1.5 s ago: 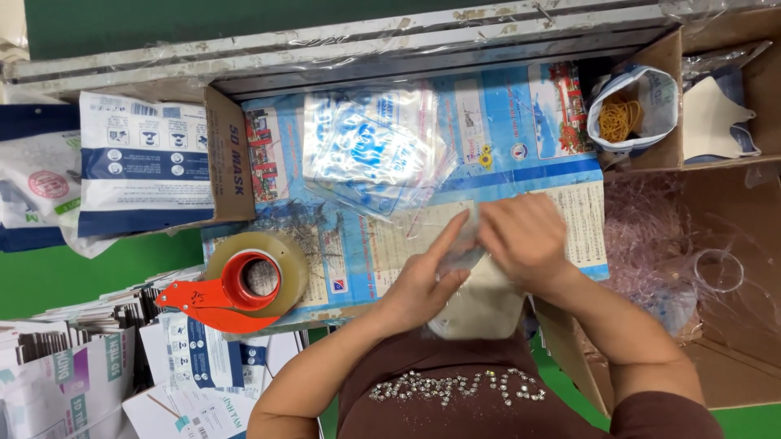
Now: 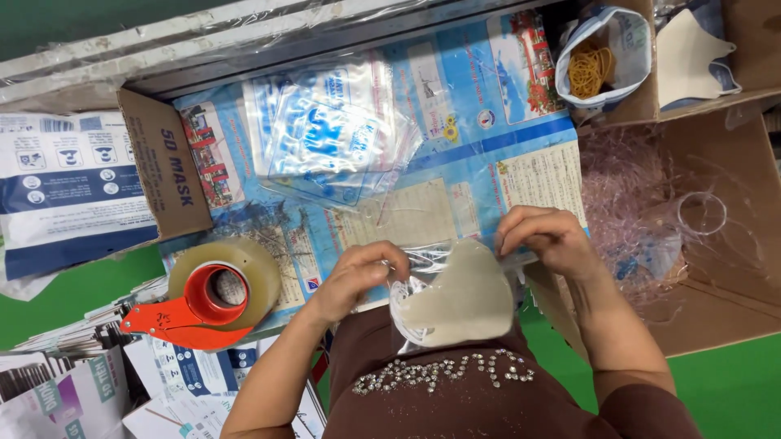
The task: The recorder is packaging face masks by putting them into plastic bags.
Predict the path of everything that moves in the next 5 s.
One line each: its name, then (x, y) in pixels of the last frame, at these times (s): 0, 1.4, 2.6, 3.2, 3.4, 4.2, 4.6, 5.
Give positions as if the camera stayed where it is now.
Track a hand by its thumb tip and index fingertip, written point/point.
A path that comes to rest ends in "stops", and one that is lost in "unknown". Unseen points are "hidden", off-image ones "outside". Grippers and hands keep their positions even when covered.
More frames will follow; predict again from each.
clear bag of cream masks: (454, 296) outside hidden hidden hidden hidden hidden hidden
stack of cream face masks: hidden outside outside (424, 162) (428, 185) (435, 218) (458, 249) (454, 252)
left hand: (387, 271)/(401, 274) (472, 219)/(478, 211) (475, 221)/(481, 215) (411, 166)/(393, 120) (426, 200)/(415, 170) (448, 244)/(442, 213) (451, 264)/(453, 227) (453, 268)/(453, 226)
right hand: (523, 253)/(509, 254) outside outside (465, 167)/(464, 113) (473, 214)/(483, 147) (452, 230)/(459, 188) (454, 239)/(456, 199) (451, 236)/(452, 202)

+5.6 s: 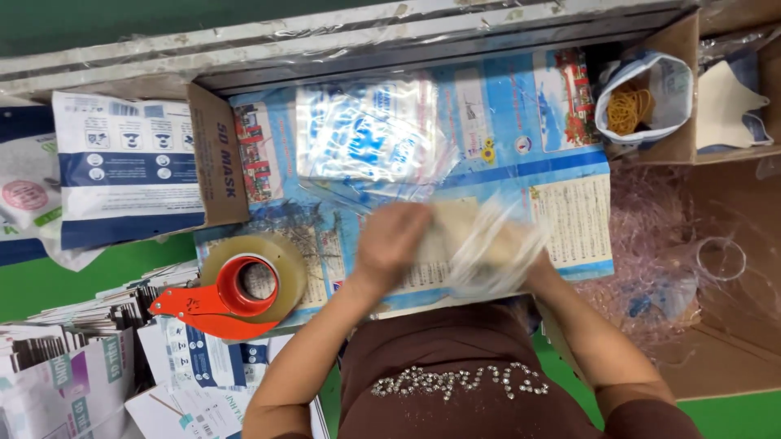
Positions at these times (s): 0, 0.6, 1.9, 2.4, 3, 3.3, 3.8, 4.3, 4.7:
stack of cream face masks: (486, 241) (471, 180) (453, 270) (456, 260) (457, 288) (466, 294) (464, 268) (503, 305) (489, 318)
clear plastic bag with blue print: (384, 152) (379, 160) (444, 291) (466, 256) (453, 278) (459, 286) (463, 253) (502, 293) (486, 314)
left hand: (425, 226)/(426, 214) (395, 162)/(391, 156) (465, 287)/(466, 247) (440, 244)/(435, 233) (447, 251)/(447, 212) (460, 264)/(451, 206) (443, 244)/(450, 215) (477, 264)/(490, 238) (417, 277)/(430, 286)
right hand: (475, 248)/(474, 239) (457, 204)/(459, 189) (467, 277)/(452, 261) (518, 221)/(536, 198) (468, 235)/(473, 220) (462, 220)/(462, 199) outside (550, 277)/(542, 239) (540, 265)/(535, 267)

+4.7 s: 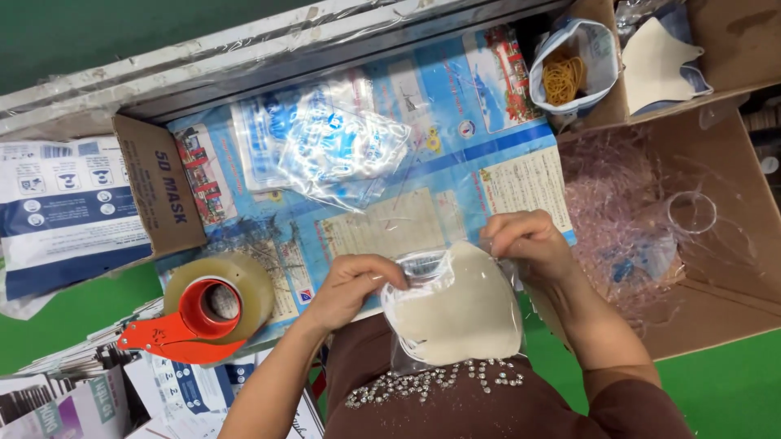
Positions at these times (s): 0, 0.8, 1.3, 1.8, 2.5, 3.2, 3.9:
stack of cream face masks: (458, 311) outside hidden hidden hidden hidden hidden
clear plastic bag with blue print: (454, 307) outside hidden hidden hidden hidden hidden
white and navy printed pouch: (189, 388) (189, 388) (189, 388) (186, 382) outside (71, 202) (72, 234)
left hand: (386, 278)/(399, 286) (168, 63)/(150, 44) (101, 332)/(79, 328) (192, 401)/(197, 425) outside (97, 206)/outside (336, 255)/(319, 231)
right hand: (500, 253)/(495, 255) (478, 188)/(478, 177) (450, 180)/(450, 168) (443, 196)/(442, 188) (447, 205)/(445, 195) (435, 99)/(439, 61) outside

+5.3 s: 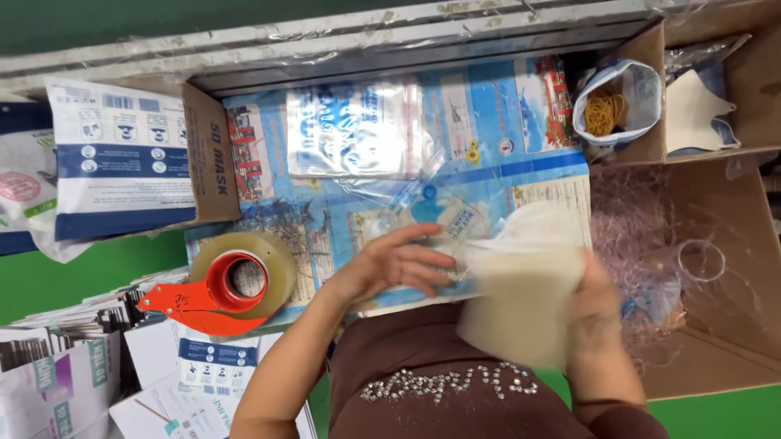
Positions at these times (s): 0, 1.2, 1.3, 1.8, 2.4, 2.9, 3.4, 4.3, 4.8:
stack of cream face masks: (522, 290) (466, 300) (510, 262) (516, 211) (507, 238) (493, 255) (466, 257) (451, 258) (461, 290)
clear plastic bag with blue print: (433, 219) (429, 214) (429, 214) (424, 214) (414, 226) (437, 282) (457, 280) (450, 252) (457, 275)
left hand: (378, 250)/(439, 230) (437, 291)/(464, 272) (451, 266)/(450, 241) (454, 241)/(448, 224) (443, 236)/(442, 226) (454, 284)/(444, 266) (466, 281)/(467, 244) (443, 250)/(447, 225) (452, 258)/(446, 202)
right hand: (484, 282)/(478, 247) (461, 294)/(455, 245) (481, 288)/(480, 241) (489, 243)/(494, 223) (492, 257)/(482, 236) (462, 292)/(461, 263) (457, 294)/(442, 265) (513, 238)/(520, 231) (462, 209)/(463, 191)

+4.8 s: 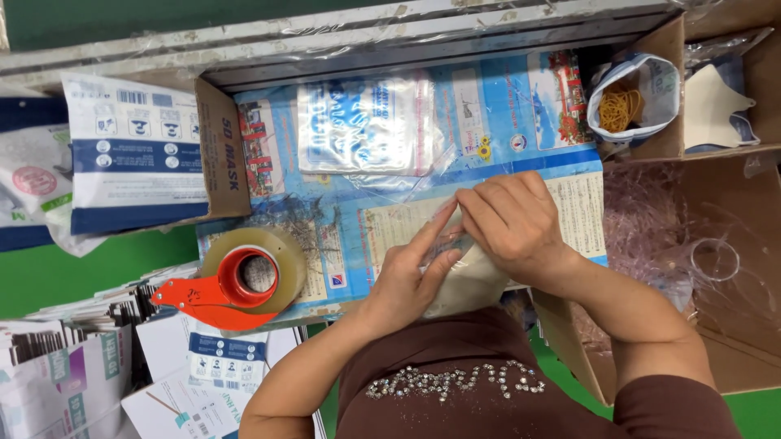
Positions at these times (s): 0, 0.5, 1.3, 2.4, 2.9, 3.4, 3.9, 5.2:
stack of cream face masks: (470, 283) (510, 262) (541, 282) outside outside outside hidden hidden
clear plastic bag with blue print: (464, 271) (493, 251) (527, 283) outside outside outside hidden hidden
stack of cream face masks: hidden hidden hidden outside outside (507, 25) (413, 206) (448, 256)
left hand: (457, 256)/(451, 199) (445, 241)/(458, 219) (416, 271)/(430, 281) (483, 202)/(489, 196) (486, 212)/(491, 208) (442, 181)/(410, 125) (418, 225)/(411, 199) (441, 265)/(448, 237)
right hand: (467, 207)/(468, 188) (660, 272)/(662, 277) (531, 251)/(526, 257) (504, 38)/(514, 3) outside (540, 58)/(538, 21) (428, 236)/(428, 165) (442, 247)/(444, 215)

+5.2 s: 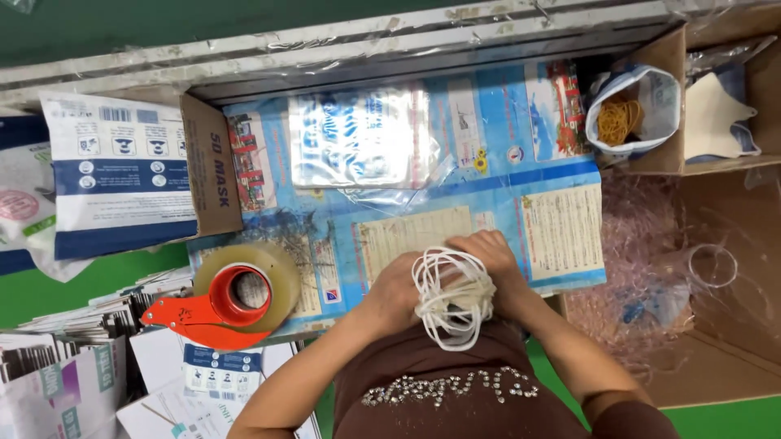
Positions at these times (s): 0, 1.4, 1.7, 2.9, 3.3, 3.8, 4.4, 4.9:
stack of cream face masks: (455, 296) (465, 203) (470, 266) (455, 319) (466, 292) (499, 305) (508, 333) (515, 332)
clear plastic bag with blue print: (390, 159) (384, 234) (428, 281) (450, 292) (458, 266) (484, 279) (488, 320) (439, 318)
left hand: (446, 296)/(454, 269) (411, 230)/(405, 208) (450, 278)/(451, 255) (452, 269)/(447, 204) (445, 261)/(440, 198) (466, 257)/(485, 232) (456, 272)/(480, 255) (371, 304)/(373, 295)
right hand: (447, 276)/(450, 244) (440, 222)/(450, 196) (448, 288)/(436, 269) (456, 223)/(456, 199) (577, 200)/(585, 195) (623, 287)/(641, 279) (531, 277)/(525, 265) (497, 281)/(503, 261)

